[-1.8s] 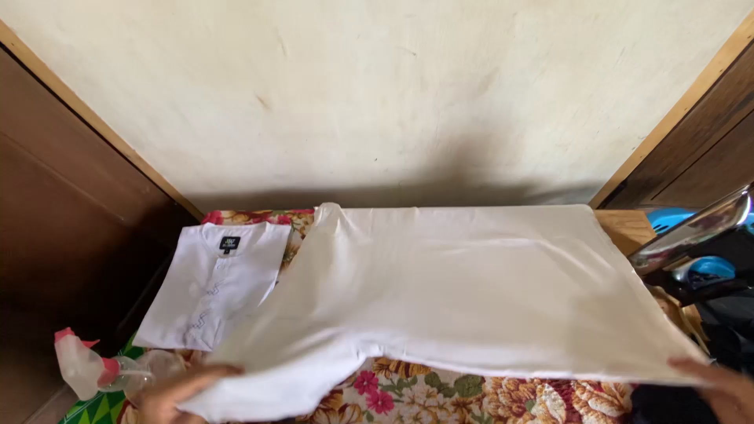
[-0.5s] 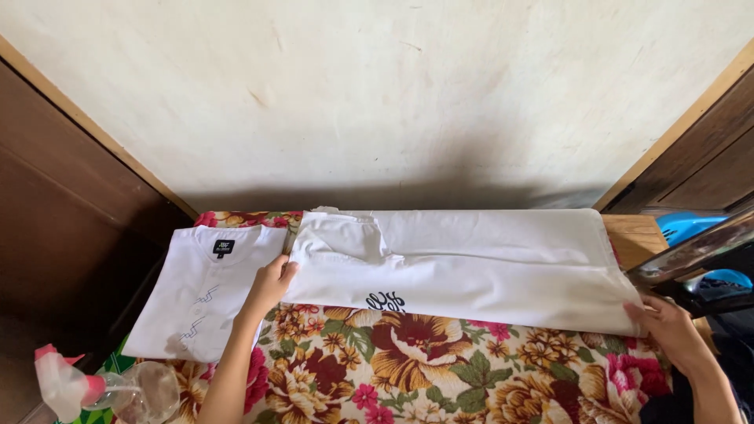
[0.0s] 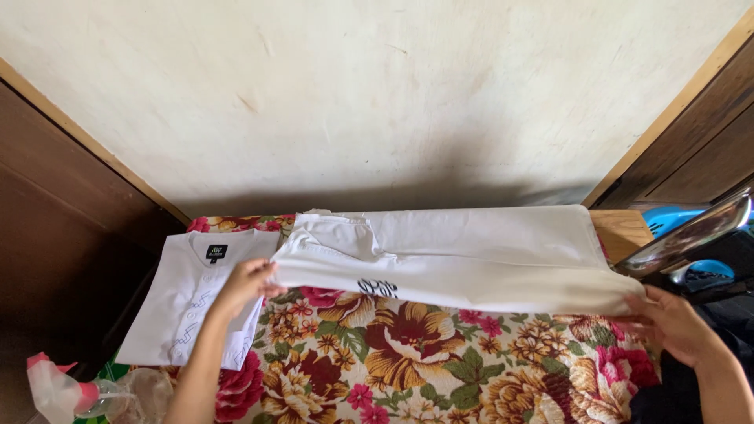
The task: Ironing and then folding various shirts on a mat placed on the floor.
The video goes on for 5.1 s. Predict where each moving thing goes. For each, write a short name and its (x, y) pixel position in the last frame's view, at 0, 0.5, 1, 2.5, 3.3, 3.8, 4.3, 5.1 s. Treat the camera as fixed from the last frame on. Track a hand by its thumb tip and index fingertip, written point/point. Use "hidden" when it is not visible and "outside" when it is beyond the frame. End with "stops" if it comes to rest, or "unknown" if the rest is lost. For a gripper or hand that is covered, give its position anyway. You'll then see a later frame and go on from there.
white T-shirt with black logo: (448, 259) (466, 151) (449, 296) (435, 306) (438, 301) (444, 302) stops
left hand: (275, 263)/(282, 268) (220, 110)/(230, 116) (252, 376)/(259, 374) (270, 363)/(260, 359) (269, 370)/(273, 351) (267, 365)/(271, 354) (271, 360)/(274, 354) (261, 369)/(266, 359)
right hand: (630, 294)/(619, 292) (752, 129)/(731, 137) (649, 371)/(643, 372) (308, 269)/(320, 257) (386, 317)/(363, 304) (401, 305)/(400, 299) (391, 356)/(401, 354) (351, 294)/(360, 291)

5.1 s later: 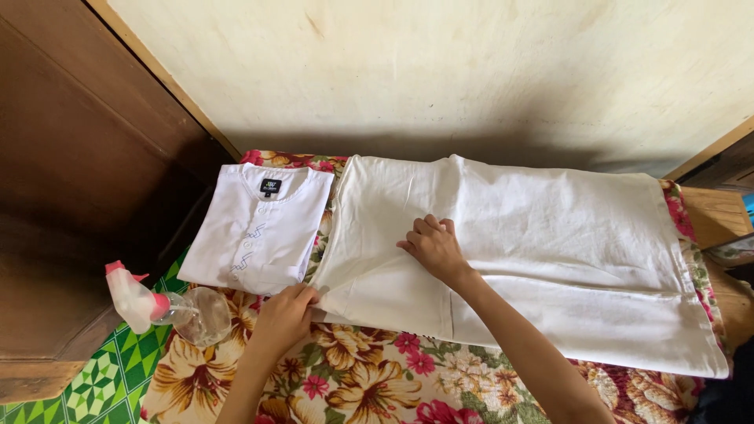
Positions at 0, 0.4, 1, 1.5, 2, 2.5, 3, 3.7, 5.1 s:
white T-shirt with black logo: (507, 259) (507, 258) (504, 260) (500, 257) (507, 253) (492, 254) (490, 266) (501, 266) (486, 272)
black and chrome clothes iron: (736, 259) (736, 259) (736, 259) (736, 259) (736, 259) (736, 259) outside (476, 206) (551, 218)
left hand: (307, 309)/(313, 300) (306, 308)/(309, 300) (348, 190)/(341, 188) (349, 152)/(338, 158) (353, 151)/(339, 147) (404, 238)/(399, 217) (390, 223)/(382, 200) (396, 214)/(384, 191) (391, 214)/(379, 189)
right hand: (402, 246)/(411, 243) (406, 238)/(427, 242) (617, 173)/(616, 173) (616, 163)/(627, 174) (628, 151)/(635, 148) outside outside (467, 184)/(474, 192) (540, 194)/(547, 204)

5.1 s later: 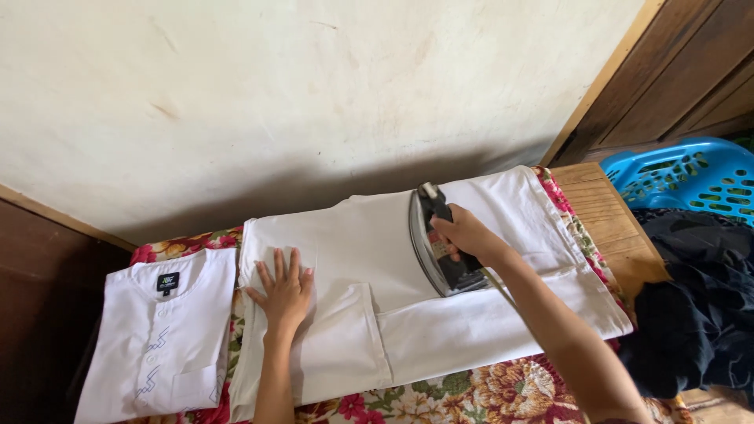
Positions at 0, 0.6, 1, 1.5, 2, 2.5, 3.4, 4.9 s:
white T-shirt with black logo: (418, 300) (418, 293) (424, 291) (443, 285) (442, 284) (432, 276) (435, 272) (422, 284)
black and chrome clothes iron: (445, 244) (522, 203) (531, 225) (481, 235) (325, 255) (351, 245) (326, 237) (629, 140)
left hand: (311, 273)/(294, 251) (308, 273)/(292, 251) (294, 272)/(276, 255) (256, 263)/(250, 267) (255, 263)/(254, 267) (262, 304)/(255, 301) (271, 287)/(274, 287) (310, 264)/(272, 245)
right hand: (434, 220)/(443, 227) (518, 182)/(524, 181) (529, 211)/(533, 204) (484, 231)/(482, 225) (322, 257)/(320, 252) (356, 242)/(358, 238) (330, 226)/(324, 220) (646, 150)/(662, 145)

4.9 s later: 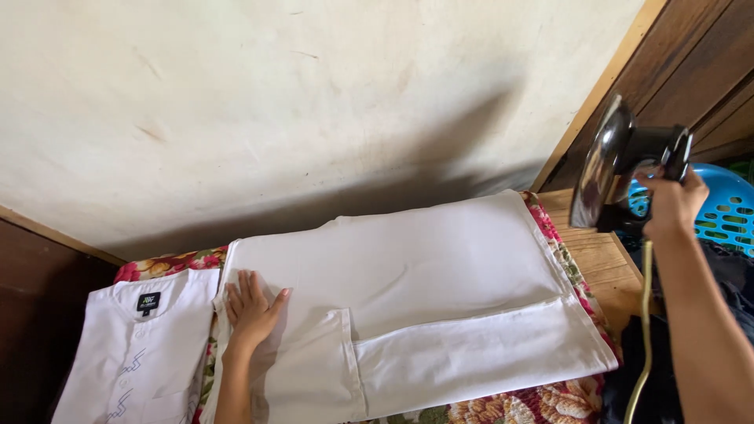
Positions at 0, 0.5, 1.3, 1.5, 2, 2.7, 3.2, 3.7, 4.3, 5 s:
white T-shirt with black logo: (406, 316) (413, 308) (429, 291) (431, 287) (415, 295) (425, 354) (425, 356) (422, 358) (419, 360) (416, 353)
black and chrome clothes iron: (622, 171) (633, 195) (584, 252) stops
left hand: (288, 293)/(252, 272) (269, 259)/(243, 248) (264, 216)/(272, 204) (273, 212)/(272, 215) (222, 221)/(235, 194) (210, 352)/(219, 335) (229, 368)/(240, 363) (239, 410)/(252, 395) (244, 368)/(255, 354) (250, 340)/(256, 328)
right hand: (641, 181)/(657, 177) (631, 216)/(646, 221) (500, 190)/(489, 185) (500, 188)/(496, 184) (536, 198)/(528, 188) (561, 272)/(554, 269) (565, 300)/(555, 293) (497, 313)/(482, 295) (322, 392)/(317, 360) (336, 336)/(336, 329)

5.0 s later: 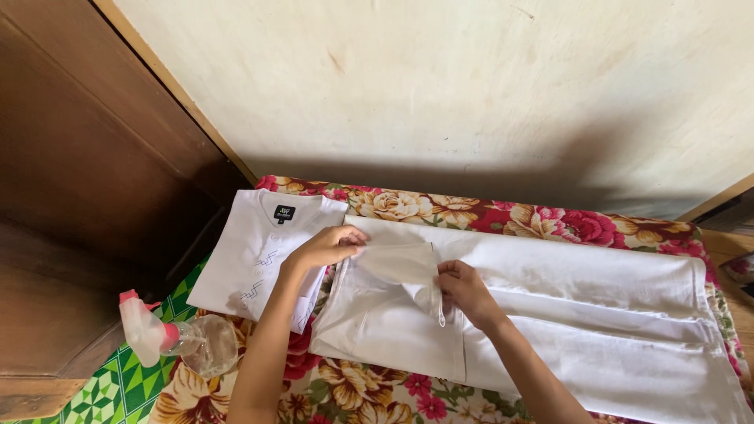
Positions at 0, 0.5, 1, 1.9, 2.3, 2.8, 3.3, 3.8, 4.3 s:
left hand: (361, 247)/(366, 240) (353, 245)/(363, 242) (335, 232)/(348, 218) (404, 256)/(411, 239) (409, 264)/(414, 238) (350, 237)/(353, 230) (332, 208)/(338, 203) (410, 271)/(400, 244) (443, 281)/(440, 250)
right hand: (438, 271)/(437, 266) (433, 261)/(430, 241) (434, 277)/(449, 245) (429, 311)/(444, 272) (435, 331)/(430, 308) (447, 244)/(463, 239) (457, 253)/(471, 235) (418, 276)/(437, 251) (532, 297)/(547, 272)

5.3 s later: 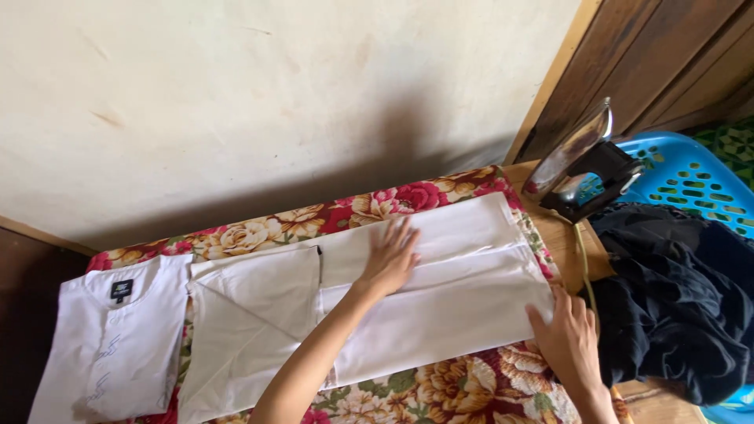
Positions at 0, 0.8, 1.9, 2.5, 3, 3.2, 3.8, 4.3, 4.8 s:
white T-shirt with black logo: (371, 306) (378, 300) (317, 319) (313, 317) (315, 318) (313, 321) (318, 313) (324, 320) (416, 309)
left hand: (418, 254)/(416, 228) (471, 201)/(483, 192) (342, 239)/(329, 214) (375, 286)/(356, 257) (378, 293)/(350, 264) (394, 307)/(372, 273) (448, 353)/(437, 305) (421, 375)/(427, 322) (509, 406)/(516, 368)
right hand: (530, 303)/(557, 281) (508, 320)/(517, 306) (379, 373)/(367, 357) (431, 358)/(411, 339) (459, 348)/(448, 327) (451, 309)/(447, 300) (394, 229)/(392, 203) (398, 231)/(395, 215) (516, 251)/(504, 244)

